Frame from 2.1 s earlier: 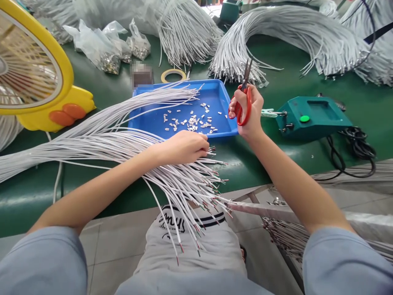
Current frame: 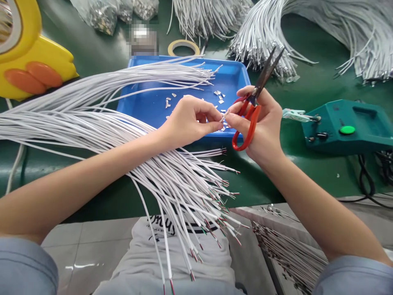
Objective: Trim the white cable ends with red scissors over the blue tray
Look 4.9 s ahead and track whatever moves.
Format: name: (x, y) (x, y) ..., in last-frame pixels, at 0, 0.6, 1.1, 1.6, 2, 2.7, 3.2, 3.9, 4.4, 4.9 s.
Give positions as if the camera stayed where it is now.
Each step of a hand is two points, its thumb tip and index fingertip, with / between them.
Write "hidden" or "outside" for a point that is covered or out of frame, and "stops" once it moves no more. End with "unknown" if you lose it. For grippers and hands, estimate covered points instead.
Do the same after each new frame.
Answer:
red-handled scissors: (253, 100) (245, 110) (229, 117) (228, 118) (227, 118) (268, 102) (259, 102) (249, 107) (253, 107) (248, 107)
white cable: (223, 119) (217, 107) (212, 101) (214, 105) (215, 105) (223, 114) (225, 119) (221, 122) stops
left hand: (223, 126)/(222, 126) (218, 109)/(218, 118) (212, 103)/(213, 112) (215, 107)/(214, 115) (220, 107)/(217, 115) (222, 121)/(225, 122) (222, 124)/(221, 132) (223, 127)/(219, 136) (225, 127)/(222, 129) (226, 128)/(216, 129)
right hand: (224, 114)/(236, 98) (224, 113)/(229, 99) (216, 124)/(218, 109) (215, 126)/(215, 107) (213, 126)/(213, 111) (233, 112)/(248, 94) (229, 116)/(238, 99) (222, 127)/(234, 100) (224, 124)/(234, 103) (221, 128)/(230, 105)

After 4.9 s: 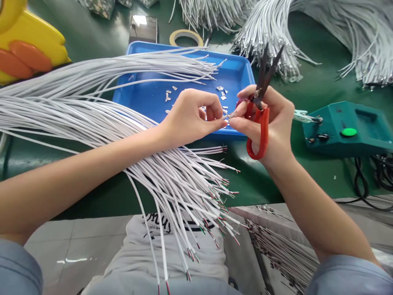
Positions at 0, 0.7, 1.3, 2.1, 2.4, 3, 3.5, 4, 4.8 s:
red-handled scissors: (257, 102) (275, 91) (284, 89) (299, 85) (313, 83) (282, 94) (285, 90) (266, 102) (240, 112)
white cable: (227, 119) (228, 98) (247, 163) hidden hidden hidden hidden hidden hidden
white cable: hidden hidden hidden (199, 78) (275, 162) (226, 123) (233, 114) (231, 113) (219, 94)
left hand: (230, 124)/(220, 125) (236, 107)/(229, 111) (246, 161)/(245, 170) (196, 78)/(193, 88) (274, 180)/(255, 180) (251, 118)/(237, 121) (249, 127)/(234, 124) (246, 124)/(230, 121) (229, 94)/(227, 103)
right hand: (226, 124)/(237, 99) (249, 96)/(259, 82) (263, 84)/(272, 76) (277, 82)/(287, 71) (289, 80)/(300, 70) (245, 104)/(261, 81) (248, 104)/(256, 88) (233, 112)/(248, 92) (222, 121)/(226, 101)

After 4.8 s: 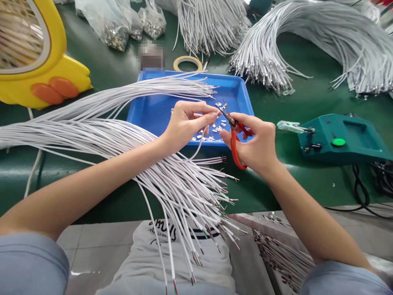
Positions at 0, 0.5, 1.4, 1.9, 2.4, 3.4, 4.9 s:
red-handled scissors: (235, 127) (233, 127) (232, 128) (257, 112) (257, 116) (260, 115) (257, 113)
white cable: (215, 116) (218, 118) (219, 119) (219, 113) (226, 132) (225, 131) (222, 121)
left hand: (222, 115)/(222, 122) (222, 120)/(230, 123) (220, 122)/(228, 125) (223, 121)/(223, 121) (227, 139)/(228, 145) (234, 139)/(224, 146) (230, 125)/(228, 126)
right hand: (220, 135)/(222, 119) (220, 132)/(222, 117) (220, 134)/(218, 122) (234, 122)/(241, 105) (228, 133)/(240, 113) (233, 127)/(240, 110) (238, 115)/(246, 103)

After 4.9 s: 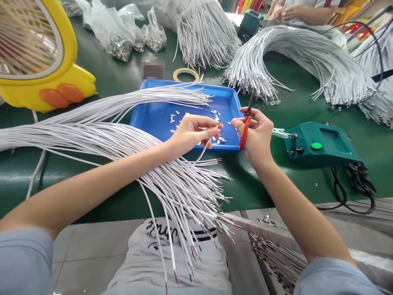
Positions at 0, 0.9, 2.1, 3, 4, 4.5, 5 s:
red-handled scissors: (247, 120) (252, 115) (257, 116) (238, 126) (226, 133) (242, 126) (238, 126)
white cable: (217, 126) (260, 217) (229, 182) stops
white cable: hidden hidden (237, 152) (217, 131) (213, 131) (216, 133) (214, 130)
left hand: (225, 129)/(223, 130) (268, 227)/(246, 212) (229, 153)/(223, 162) (220, 133)/(214, 137) (213, 131)/(210, 141) (214, 135)/(214, 134) (214, 133)/(210, 132)
right hand: (231, 121)/(238, 111) (235, 117)/(244, 105) (239, 117)/(246, 106) (219, 132)/(227, 116) (213, 134)/(220, 123) (224, 127)/(232, 115) (218, 130)/(226, 118)

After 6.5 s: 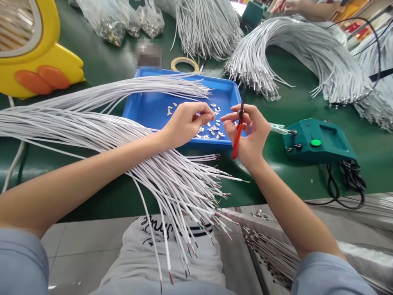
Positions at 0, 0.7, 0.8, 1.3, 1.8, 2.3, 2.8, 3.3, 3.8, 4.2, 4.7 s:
red-handled scissors: (239, 125) (241, 123) (240, 123) (240, 120) (226, 125) (222, 125) (221, 127) (237, 122) (243, 119) (239, 128) (238, 134)
white cable: (213, 115) (215, 129) (215, 129) (217, 126) (214, 115) (212, 115) (212, 117) (214, 110) (218, 120) (219, 130) (217, 132)
left hand: (211, 116)/(213, 122) (213, 126)/(213, 137) (213, 126)/(211, 138) (214, 127)/(215, 133) (212, 117)/(213, 120) (212, 117)/(214, 120) (212, 120)/(215, 123) (213, 113)/(213, 116) (215, 125)/(216, 130) (211, 133)/(214, 132) (220, 137)/(215, 136)
right hand: (222, 122)/(230, 111) (217, 129)/(229, 114) (217, 130)/(228, 115) (218, 126)/(227, 114) (215, 130)/(215, 119) (215, 132)/(214, 122) (212, 133)/(211, 123) (221, 124)/(223, 115) (221, 125)/(230, 112) (225, 136)/(231, 116) (221, 134)/(229, 118)

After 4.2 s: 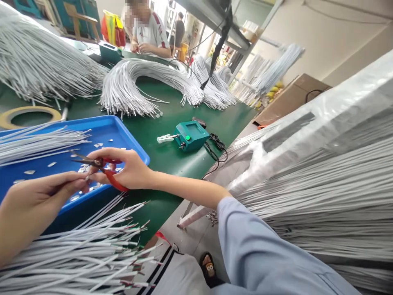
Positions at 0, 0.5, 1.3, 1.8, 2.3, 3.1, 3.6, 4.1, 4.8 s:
red-handled scissors: (101, 165) (108, 169) (101, 153) (102, 157) (100, 160) (121, 139) stops
white cable: (87, 175) (83, 179) (83, 169) (80, 173) (83, 171) (72, 165) (67, 166) (118, 193) hidden
left hand: (81, 182)/(91, 175) (92, 180)/(90, 181) (86, 170)/(86, 173) (85, 173)/(85, 186) (85, 171)/(89, 177) (72, 165)/(79, 173) (65, 170)/(77, 173) (110, 198)/(106, 206) outside
right hand: (91, 179)/(81, 162) (88, 179)/(85, 161) (85, 169)/(85, 155) (81, 173)/(83, 155) (76, 174)/(84, 155) (106, 146)/(109, 136) (108, 146)/(109, 137) (106, 148)/(109, 136) (106, 147)/(109, 134)

